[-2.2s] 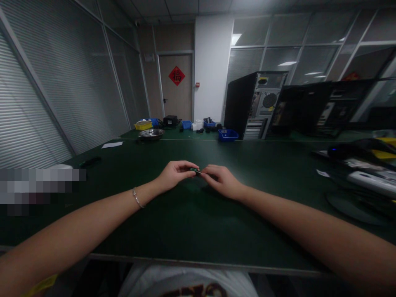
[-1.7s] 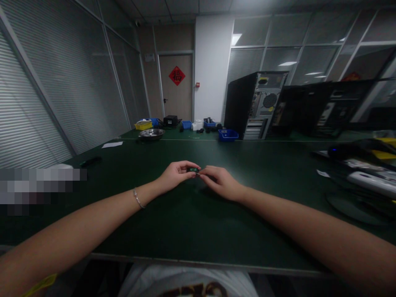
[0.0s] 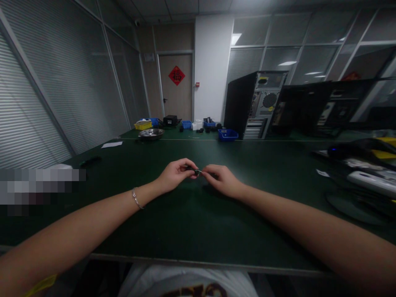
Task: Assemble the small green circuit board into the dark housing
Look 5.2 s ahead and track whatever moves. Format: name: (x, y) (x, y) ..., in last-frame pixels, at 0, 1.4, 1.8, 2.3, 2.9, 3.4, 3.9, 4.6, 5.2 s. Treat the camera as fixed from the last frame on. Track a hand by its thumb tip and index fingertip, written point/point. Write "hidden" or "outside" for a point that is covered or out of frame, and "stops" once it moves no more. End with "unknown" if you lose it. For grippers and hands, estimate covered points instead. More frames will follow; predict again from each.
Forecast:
small green circuit board: (194, 170) hidden hidden hidden (201, 175) (198, 176) (196, 173) (192, 172) (191, 168)
small dark housing: (195, 172) (195, 184) (188, 184) (191, 178) (195, 175) (195, 176) (195, 173) (192, 173) (191, 170)
left hand: (196, 173)/(197, 169) (198, 182)/(201, 184) (200, 196)/(192, 184) (197, 186)/(194, 177) (199, 186)/(198, 172) (199, 186)/(198, 172) (198, 179)/(198, 169) (194, 180)/(197, 173) (193, 172)/(196, 169)
right hand: (204, 175)/(200, 179) (203, 173)/(201, 177) (203, 185)/(196, 178) (204, 192)/(196, 180) (203, 180)/(200, 168) (201, 181)/(197, 170) (200, 182)/(196, 172) (202, 178)/(197, 169) (204, 174)/(202, 173)

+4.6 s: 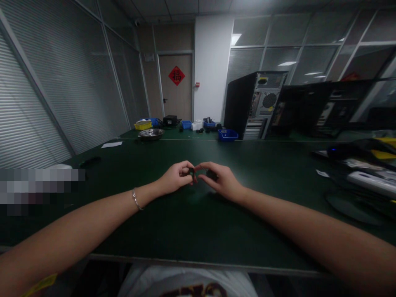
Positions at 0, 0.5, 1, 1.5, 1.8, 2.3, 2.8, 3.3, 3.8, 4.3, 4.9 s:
thin metal tool: hidden (205, 167) (212, 163) (213, 162) (203, 169) (203, 170) (202, 171) (201, 174) (202, 174) (201, 174) hidden
left hand: (194, 180)/(197, 173) (193, 173)/(196, 170) (196, 177)/(199, 168) (195, 174)/(201, 170) (195, 172)/(201, 169) (195, 171)/(199, 168) (195, 172)/(200, 168) (195, 173)/(200, 172) (194, 173)/(200, 171) (194, 172)/(200, 170) (193, 170)/(198, 165)
right hand: (202, 178)/(196, 169) (203, 174)/(201, 173) (207, 163)/(214, 176) (207, 163)/(215, 178) (204, 170)/(208, 181) (203, 172)/(209, 180) (203, 172)/(206, 178) (202, 176)/(205, 181) (203, 175)/(207, 182) (203, 176)/(206, 182) (201, 179)/(199, 181)

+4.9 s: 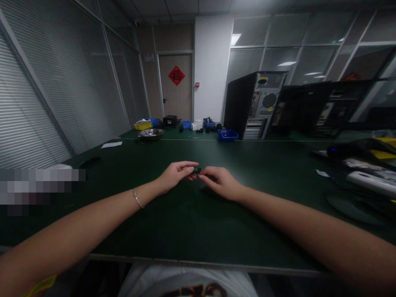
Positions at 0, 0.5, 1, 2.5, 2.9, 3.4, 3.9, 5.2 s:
small dark housing: (197, 170) (194, 171) (194, 169) (196, 173) (196, 172) (197, 173) (197, 173) (188, 182)
left hand: (193, 169)/(198, 165) (196, 178)/(201, 167) (195, 174)/(195, 164) (194, 173)/(198, 170) (194, 171)/(198, 168) (196, 173)/(199, 169) (195, 173)/(198, 170) (200, 195)/(194, 184)

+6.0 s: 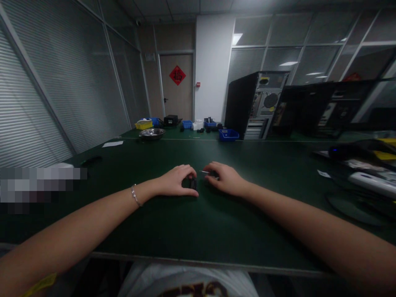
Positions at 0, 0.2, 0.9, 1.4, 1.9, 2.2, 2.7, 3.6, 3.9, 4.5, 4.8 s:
small green circuit board: hidden hidden (202, 175) (200, 176) (199, 175) (198, 174) (195, 173) (193, 170) (190, 169) (190, 167) (191, 172)
small dark housing: (189, 183) (188, 182) (196, 176) (196, 176) (196, 176) (196, 174) (194, 174) (193, 170) (190, 170) (191, 167) (191, 173)
thin metal tool: (206, 172) (205, 175) (207, 169) hidden hidden hidden hidden (203, 169) (199, 173) stops
left hand: (198, 197)/(197, 180) (197, 194)/(195, 182) (200, 187)/(200, 174) (201, 188)/(200, 174) (200, 188)/(200, 174) (199, 178)/(200, 172) (197, 179)/(201, 168) (195, 172)/(199, 167) (193, 172)/(197, 167) (190, 172)/(191, 167) (190, 173)/(196, 171)
right hand: (207, 179)/(204, 173) (207, 188)/(203, 176) (205, 180)/(199, 162) (203, 182)/(197, 164) (202, 182)/(197, 165) (202, 180)/(197, 165) (202, 181)/(195, 171) (204, 174)/(201, 173) (202, 178)/(199, 177) (198, 175)/(195, 178) (199, 175)/(196, 178)

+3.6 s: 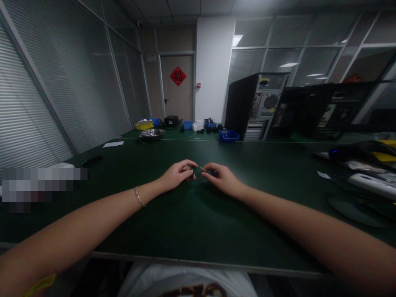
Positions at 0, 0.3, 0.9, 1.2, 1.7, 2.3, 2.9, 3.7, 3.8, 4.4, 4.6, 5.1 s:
thin metal tool: (203, 169) (198, 173) (194, 173) (195, 173) (199, 172) (196, 174) (198, 174) stops
right hand: (203, 174)/(201, 173) (201, 178)/(198, 178) (197, 175)/(195, 178) (199, 176)/(195, 178) (203, 175)/(200, 178) (199, 176)/(197, 178) (202, 178)/(199, 179) (202, 177)/(198, 178) (202, 177)/(199, 178) (202, 178)/(200, 180) stops

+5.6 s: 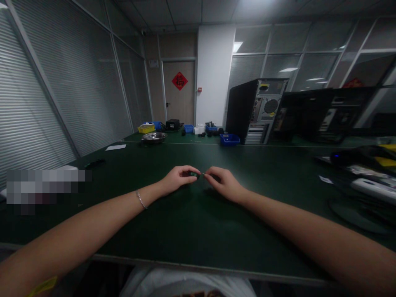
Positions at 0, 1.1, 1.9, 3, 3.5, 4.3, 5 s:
left hand: (197, 180)/(201, 175) (198, 180)/(203, 175) (198, 180)/(202, 174) (200, 189)/(205, 192) (202, 186)/(200, 183) (199, 189)/(202, 178) (201, 189)/(202, 173)
right hand: (206, 178)/(204, 179) (205, 179)/(202, 182) (205, 179)/(202, 182) (206, 177)/(204, 181) (206, 182)/(202, 181) (206, 187)/(199, 179) (206, 182)/(201, 172)

